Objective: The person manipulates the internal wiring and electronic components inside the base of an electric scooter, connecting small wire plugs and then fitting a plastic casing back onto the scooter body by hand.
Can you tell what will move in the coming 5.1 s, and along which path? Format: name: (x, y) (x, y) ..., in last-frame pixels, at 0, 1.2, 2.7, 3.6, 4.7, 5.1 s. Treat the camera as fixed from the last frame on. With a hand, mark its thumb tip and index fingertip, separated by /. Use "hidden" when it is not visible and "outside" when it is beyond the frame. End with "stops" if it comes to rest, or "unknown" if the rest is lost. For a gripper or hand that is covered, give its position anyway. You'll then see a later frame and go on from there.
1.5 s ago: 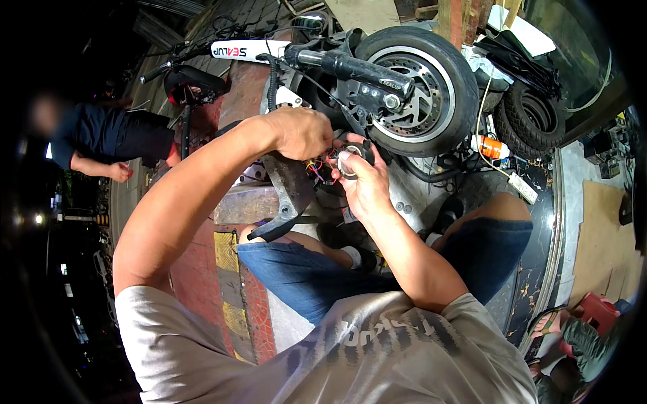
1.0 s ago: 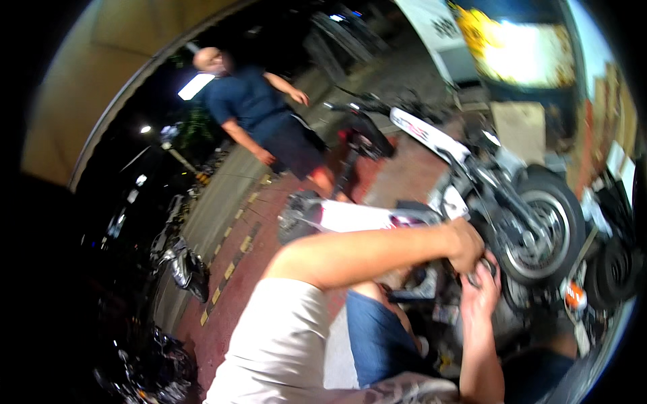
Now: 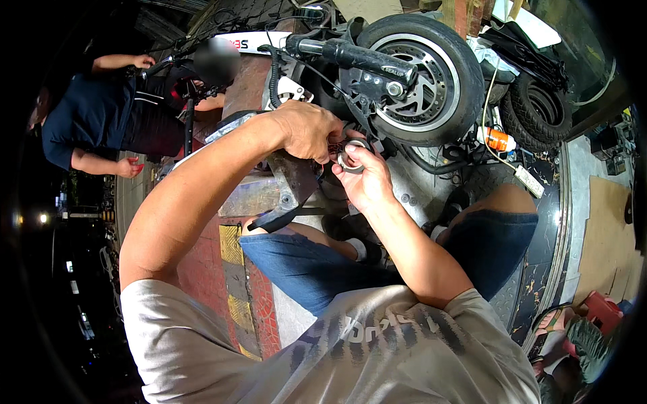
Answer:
roll of black electrical tape: (353, 157) (351, 157) (340, 152) (337, 157) (349, 155) (353, 150)
bundle of colored wires with connector: (333, 154) (324, 158) (317, 151) (319, 149) (338, 148) (337, 147)
left hand: (324, 163)/(330, 140) (331, 152)/(320, 129) (330, 124)/(329, 123) (332, 131)/(328, 123) (352, 142)/(352, 131) (351, 142)/(351, 134)
right hand: (351, 147)/(350, 133) (359, 143)/(354, 140) (342, 145)/(333, 139) (337, 143)/(329, 148) (355, 142)/(349, 144) (350, 142)/(349, 149)

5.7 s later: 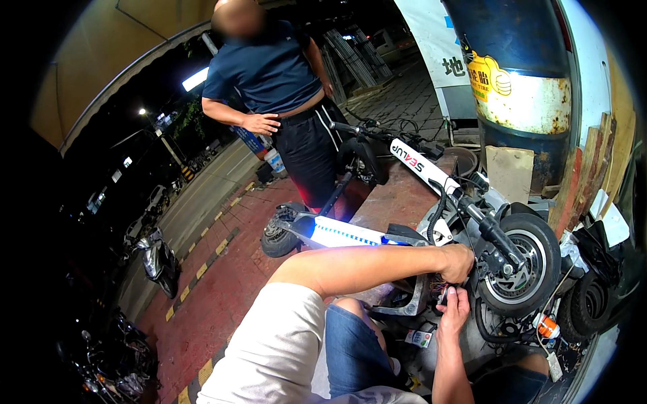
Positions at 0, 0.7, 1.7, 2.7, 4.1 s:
roll of black electrical tape: (448, 295) (449, 289) (442, 289) (458, 284) (466, 305)
left hand: (460, 277)/(458, 276) (447, 281)/(454, 271) (442, 282)/(451, 278) (441, 291)/(441, 291) (443, 295)/(443, 294)
right hand: (453, 288)/(448, 291) (439, 291)/(446, 287) (434, 289)/(439, 286) (448, 296)/(449, 291) (465, 304)/(477, 292)

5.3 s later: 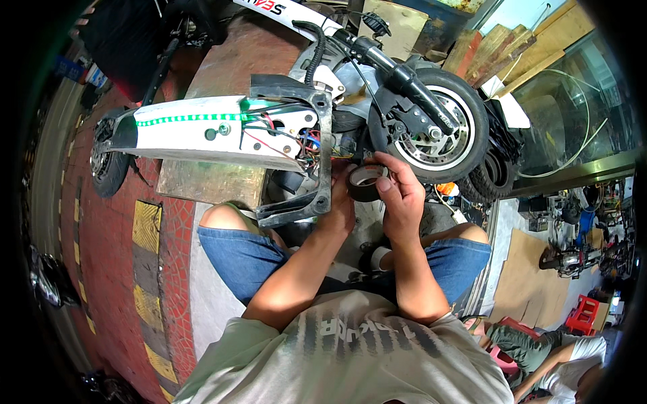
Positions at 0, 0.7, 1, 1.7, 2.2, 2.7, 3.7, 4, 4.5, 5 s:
roll of black electrical tape: (367, 182) (370, 188) (364, 176) (352, 179) (344, 181) (338, 181) (336, 176) (338, 174) (345, 182) (343, 186)
left hand: (350, 166)/(347, 156) (350, 174)/(343, 161) (340, 171)/(348, 160) (349, 183)/(349, 161) (343, 192)/(344, 163) (339, 189)/(343, 164) (333, 175)/(333, 162) (332, 169)/(338, 160) (332, 166)/(330, 152) (333, 167)/(331, 154)
right hand: (379, 178)/(378, 152) (382, 185)/(381, 159) (376, 181)/(378, 160) (378, 158)/(375, 145) (353, 158)/(354, 155) (352, 158)/(350, 159) (350, 155)/(348, 164) (351, 152)/(346, 162) (350, 155)/(350, 154) (347, 176)/(351, 159)

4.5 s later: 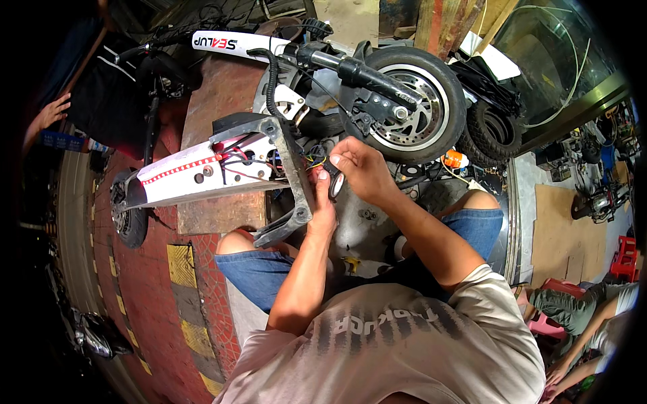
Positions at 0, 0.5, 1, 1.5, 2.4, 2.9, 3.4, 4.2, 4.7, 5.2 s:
roll of black electrical tape: (338, 185) (335, 189) (337, 189) (336, 195) (349, 175) (349, 177) (342, 180) (347, 154) (352, 173) (349, 177)
left hand: (321, 173)/(317, 161) (320, 175)/(318, 163) (331, 178)/(334, 162) (319, 176)/(330, 164) (323, 175)/(318, 166) (325, 181)/(317, 172) (332, 180)/(323, 175) (331, 165)/(328, 154) stops
right hand: (333, 160)/(334, 157) (334, 180)/(335, 162) (339, 173)/(335, 163) (339, 192)/(336, 192) (349, 185)/(355, 164) (352, 191)/(348, 172) (343, 202)/(348, 188) (350, 169)/(348, 137) (363, 182)/(345, 151) (365, 185)/(342, 156)

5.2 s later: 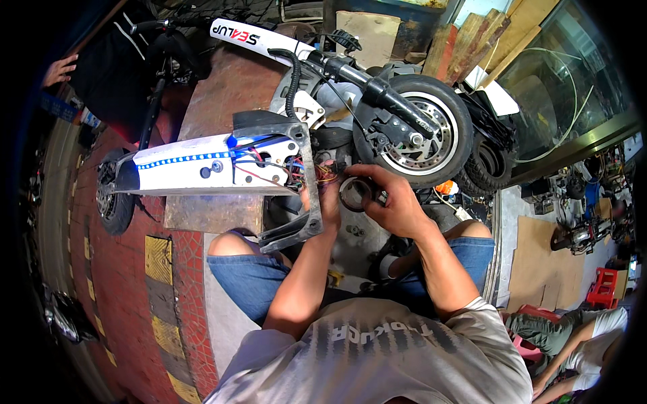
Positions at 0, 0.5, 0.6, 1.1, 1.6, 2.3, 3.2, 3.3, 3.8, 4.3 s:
roll of black electrical tape: (357, 193) (347, 194) (346, 193) (350, 199) (348, 181) (349, 184) (347, 188) (347, 187) (345, 186) (343, 182)
left hand: (337, 175)/(331, 165) (336, 190)/(330, 176) (338, 191)/(332, 175) (339, 189)/(342, 171) (339, 184)/(342, 172) (342, 177)/(334, 154) (339, 178)/(332, 161) stops
right hand: (371, 202)/(353, 171) (360, 199)/(350, 170) (363, 198)/(351, 170) (357, 179)/(348, 163) (348, 164)/(342, 158) (348, 163)/(341, 157) (341, 167)/(343, 167) (340, 164)/(345, 166) (341, 164)/(355, 171) (345, 162)/(361, 170)

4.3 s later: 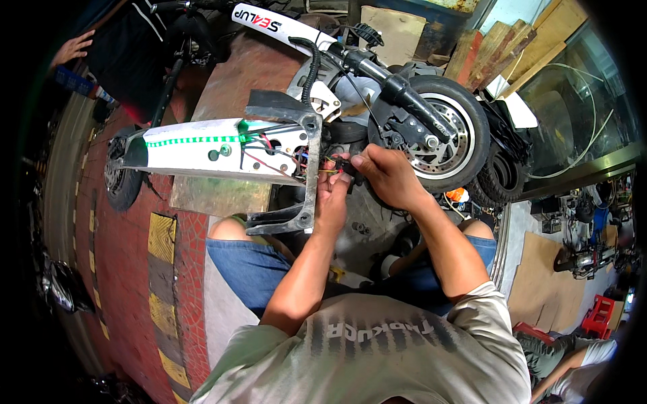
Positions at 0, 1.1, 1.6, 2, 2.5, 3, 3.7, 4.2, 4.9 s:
roll of black electrical tape: (353, 178) (354, 156) (353, 160) (349, 159) (362, 172) (359, 180) (364, 171) (364, 170) (374, 163)
bundle of colored wires with connector: (335, 166) (330, 169) (329, 170) (329, 172) (333, 172) (330, 168) (338, 164) (344, 162) (347, 147)
left hand: (346, 177)/(341, 155) (336, 174)/(333, 172) (332, 179)/(326, 170) (332, 181)/(331, 170) (339, 179)/(331, 172) (334, 178)/(329, 168) (346, 177)/(345, 161) (335, 172)/(322, 157) (334, 154)/(360, 132)
right hand: (356, 157)/(371, 168) (346, 185)/(357, 183) (353, 177)/(354, 185) (359, 153)/(347, 165) (372, 176)/(366, 172) (367, 188)/(361, 183) (376, 173)/(364, 170) (375, 168)/(366, 168) (380, 174)/(372, 166)

